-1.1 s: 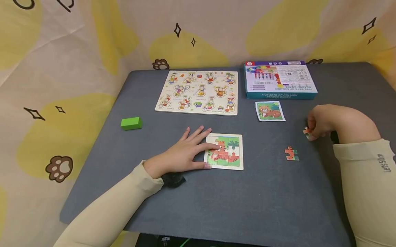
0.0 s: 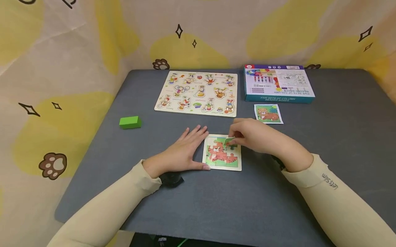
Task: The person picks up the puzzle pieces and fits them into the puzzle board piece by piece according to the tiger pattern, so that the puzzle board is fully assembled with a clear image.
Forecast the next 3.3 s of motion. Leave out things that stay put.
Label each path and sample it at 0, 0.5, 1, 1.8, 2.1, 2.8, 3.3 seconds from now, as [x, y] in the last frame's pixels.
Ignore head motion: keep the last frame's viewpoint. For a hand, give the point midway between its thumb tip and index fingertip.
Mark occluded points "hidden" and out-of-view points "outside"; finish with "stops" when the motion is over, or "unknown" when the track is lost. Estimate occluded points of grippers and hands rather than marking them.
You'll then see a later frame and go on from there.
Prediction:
green and orange jigsaw piece: [230, 141] [214, 139] stops
orange and teal jigsaw piece: [289, 156] [289, 156] [289, 156] [289, 156] [287, 158] [239, 145] [230, 149]
right hand: [226, 144] [210, 139] [209, 141] [250, 148] [283, 162] [235, 153] [228, 151]

